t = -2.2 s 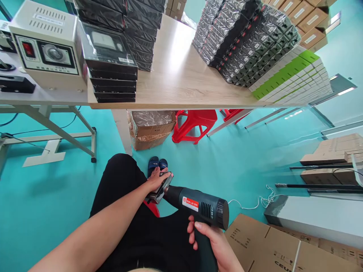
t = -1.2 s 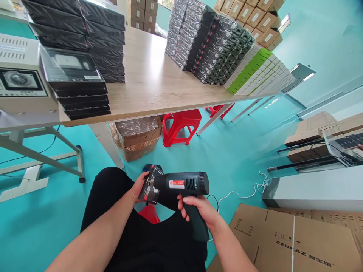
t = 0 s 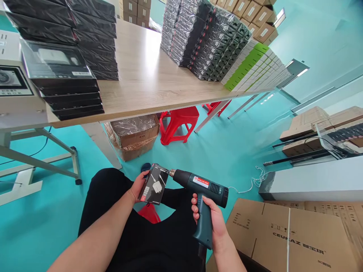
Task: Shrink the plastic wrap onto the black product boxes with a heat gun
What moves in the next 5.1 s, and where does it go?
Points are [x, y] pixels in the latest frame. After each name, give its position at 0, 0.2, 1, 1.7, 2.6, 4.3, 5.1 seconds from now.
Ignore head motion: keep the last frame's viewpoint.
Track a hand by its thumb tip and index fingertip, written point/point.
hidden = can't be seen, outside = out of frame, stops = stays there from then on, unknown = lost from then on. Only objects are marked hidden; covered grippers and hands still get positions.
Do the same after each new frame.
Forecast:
dark teal heat gun: [203, 192] [199, 189] [194, 192] [190, 191] [192, 177] [187, 197] [182, 190]
black product box in plastic wrap: [154, 184] [154, 187] [152, 181] hidden [152, 185] hidden [141, 173]
right hand: [203, 197]/[195, 195] [198, 194]/[191, 192] [188, 205]/[183, 203] [184, 207]/[179, 204] [188, 185]/[184, 184] [186, 205]/[180, 203] [178, 202]/[174, 198]

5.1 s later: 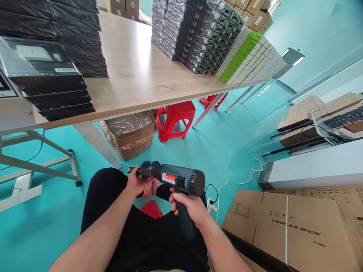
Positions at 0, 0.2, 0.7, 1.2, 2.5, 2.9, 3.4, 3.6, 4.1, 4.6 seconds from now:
dark teal heat gun: [180, 184] [187, 185] [191, 186] [176, 191] [195, 188] [198, 186] [200, 199] [197, 198] [192, 199] [198, 189]
black product box in plastic wrap: [141, 172] [142, 172] [146, 173] [139, 172] [148, 172] [146, 172] [145, 172] [145, 174] [147, 177] [152, 187]
left hand: [140, 166]/[144, 170] [137, 167]/[144, 170] [137, 167]/[145, 170] [138, 166]/[143, 169] [139, 167]/[144, 169] [140, 170]/[145, 167] [140, 174]/[141, 170] [140, 174]/[141, 170] [144, 173]/[148, 170] [149, 179]/[150, 177]
right hand: [177, 196]/[173, 193] [184, 193]/[180, 192] [186, 195]/[181, 194] [175, 200]/[170, 197] [193, 194]/[186, 193] [196, 191]/[189, 190] [198, 206]/[191, 205] [195, 209]/[189, 207] [191, 211]/[185, 207] [194, 197]/[188, 195]

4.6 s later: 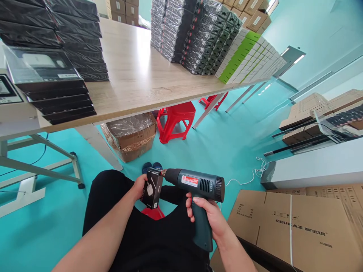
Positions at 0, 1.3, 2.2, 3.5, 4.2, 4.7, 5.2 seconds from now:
dark teal heat gun: [197, 189] [186, 211] [203, 192] [178, 188] [190, 176] [189, 192] [180, 193]
black product box in plastic wrap: [152, 188] [148, 181] [144, 182] [148, 183] [149, 182] [150, 181] [142, 175]
left hand: [149, 180]/[150, 177] [144, 174]/[146, 172] [142, 166]/[157, 169] [148, 168]/[157, 170] [147, 167]/[158, 170] [146, 166]/[160, 169] [134, 168]/[143, 172]
right hand: [194, 197]/[188, 195] [186, 227]/[182, 225] [201, 199]/[194, 198] [177, 204]/[173, 203] [189, 185]/[184, 185] [188, 206]/[183, 205] [181, 205]/[175, 203]

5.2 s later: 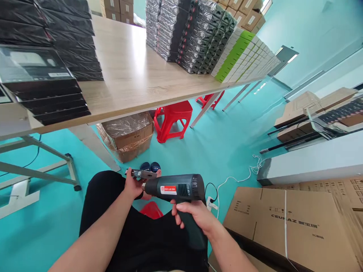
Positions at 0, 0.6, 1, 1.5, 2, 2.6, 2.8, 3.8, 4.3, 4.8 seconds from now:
dark teal heat gun: [179, 192] [181, 186] [189, 182] [193, 180] [198, 191] [193, 195] [190, 202] [192, 185] [196, 204] [193, 202]
black product box in plastic wrap: [141, 175] [141, 173] [143, 172] [147, 174] [144, 176] [145, 177] [143, 177] [149, 191] [144, 177] [149, 178]
left hand: [133, 168]/[142, 172] [136, 166]/[142, 172] [133, 167]/[142, 171] [137, 168]/[143, 171] [139, 172]/[141, 169] [139, 171]/[144, 167] [138, 171]/[143, 168] [149, 182]/[152, 178] [139, 172]/[141, 170] unknown
right hand: [179, 203]/[174, 201] [177, 194]/[174, 193] [187, 190]/[182, 189] [191, 185]/[186, 186] [198, 199]/[191, 198] [192, 207]/[186, 205] [189, 214]/[183, 211] [192, 194]/[185, 193] [196, 217]/[189, 216] [191, 215]/[184, 212]

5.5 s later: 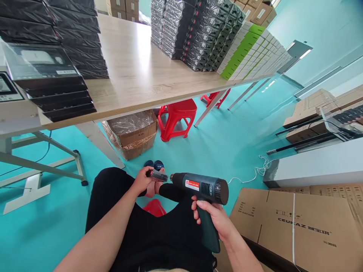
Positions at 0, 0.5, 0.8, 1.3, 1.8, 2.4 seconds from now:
dark teal heat gun: [202, 193] [197, 192] [199, 188] [190, 212] [207, 195] [207, 191]
black product box in plastic wrap: [157, 176] [156, 177] [154, 180] [144, 177] [154, 187] [160, 177]
left hand: [154, 178]/[155, 171] [153, 178]/[156, 171] [149, 178]/[151, 172] [142, 168]/[149, 169] [156, 179]/[157, 175] [157, 181]/[161, 175]
right hand: [198, 201]/[193, 199] [194, 199]/[189, 198] [196, 195]/[191, 194] [193, 230]/[188, 229] [206, 203]/[199, 201] [205, 198]/[199, 197]

